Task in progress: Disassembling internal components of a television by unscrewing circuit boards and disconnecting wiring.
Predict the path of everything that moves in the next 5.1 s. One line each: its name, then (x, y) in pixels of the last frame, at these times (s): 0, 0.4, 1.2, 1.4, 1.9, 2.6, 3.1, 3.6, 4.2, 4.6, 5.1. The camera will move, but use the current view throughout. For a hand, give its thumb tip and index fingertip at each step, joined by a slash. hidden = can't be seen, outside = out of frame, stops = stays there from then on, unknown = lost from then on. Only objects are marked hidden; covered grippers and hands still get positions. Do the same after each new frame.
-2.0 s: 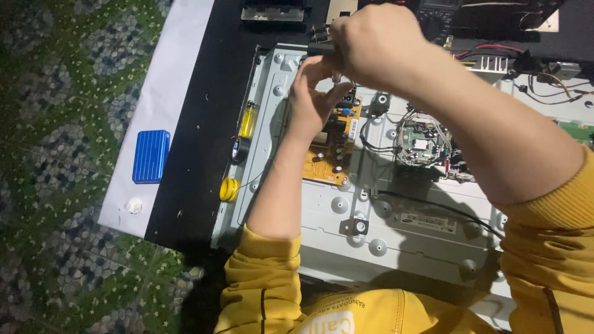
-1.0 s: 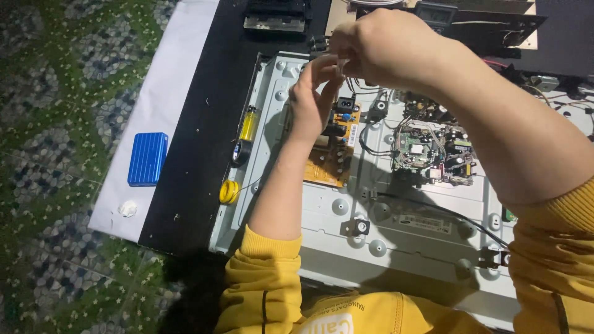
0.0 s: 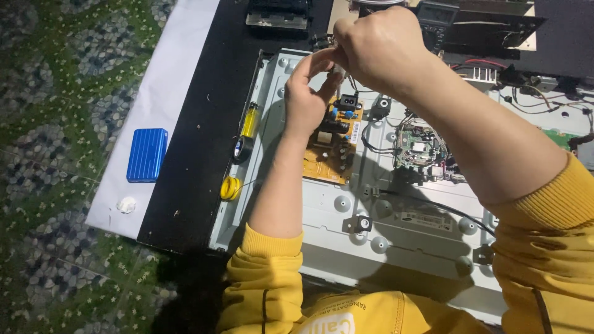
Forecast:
clear-handled screwdriver with brass cap: (339, 71) (354, 67) (348, 72) (335, 66) (380, 75) (369, 87) (368, 92) (367, 90) (362, 83) (370, 79) (401, 63)
left hand: (340, 73)/(335, 54) (309, 63)/(306, 46) (355, 78)/(346, 51) (341, 75)/(338, 78) (341, 100)/(363, 79) (351, 102)/(361, 85) (337, 103)/(359, 86) (344, 101)/(359, 89) (363, 97)/(364, 79) (366, 97)/(364, 86) (372, 99)/(367, 84)
right hand: (326, 50)/(357, 45) (348, 43)/(372, 29) (343, 59)/(358, 59) (330, 63)/(338, 56) (389, 64)/(392, 64) (376, 77)/(379, 70) (375, 80)/(375, 76) (373, 74)/(374, 68) (361, 84)/(368, 79) (368, 78)/(379, 74) (403, 51)/(410, 50)

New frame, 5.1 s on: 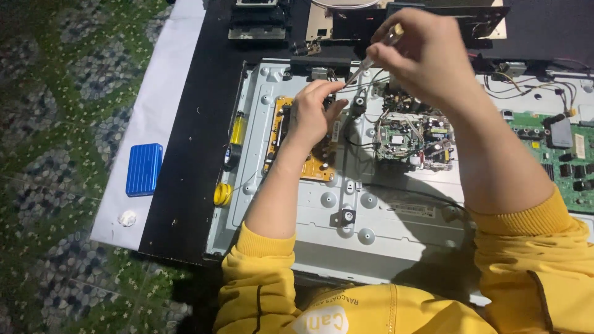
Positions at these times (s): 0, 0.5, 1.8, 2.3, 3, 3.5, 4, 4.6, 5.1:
clear-handled screwdriver with brass cap: (368, 61) (396, 79) (537, 226) (475, 206) outside (574, 266) (546, 249) (542, 250) (538, 245)
left hand: (349, 97)/(345, 84) (346, 105)/(346, 90) (347, 227)/(354, 207) (375, 227)/(384, 205) (472, 229)/(498, 214) (479, 241)/(506, 232) (479, 240)/(496, 236) (480, 240)/(500, 235) (503, 257)/(508, 239)
right hand: (369, 50)/(375, 48) (404, 78)/(406, 62) (544, 224)/(540, 214) (473, 204)/(481, 196) outside outside/(571, 260) (557, 256)/(538, 246) (546, 253)/(533, 244) (520, 243)/(529, 237)

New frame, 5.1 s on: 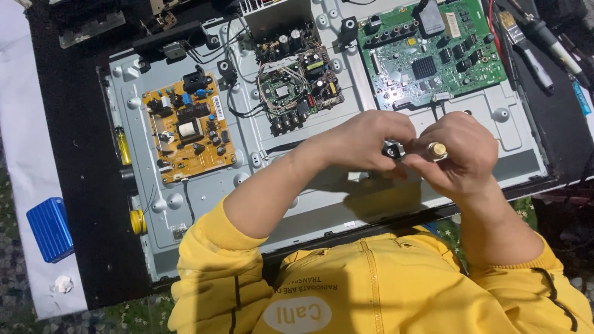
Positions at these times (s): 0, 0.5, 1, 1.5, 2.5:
clear-handled screwdriver with brass cap: (422, 155) (417, 161) (413, 158) (425, 161) (416, 168)
left hand: (405, 175)/(406, 156) (401, 165)/(414, 163) (402, 168)/(413, 170) (414, 167)/(418, 163) (417, 182)/(423, 173)
right hand: (405, 161)/(417, 149) (436, 169)/(432, 157) (437, 171)/(431, 165) (446, 164)/(425, 151) (430, 174)/(421, 161)

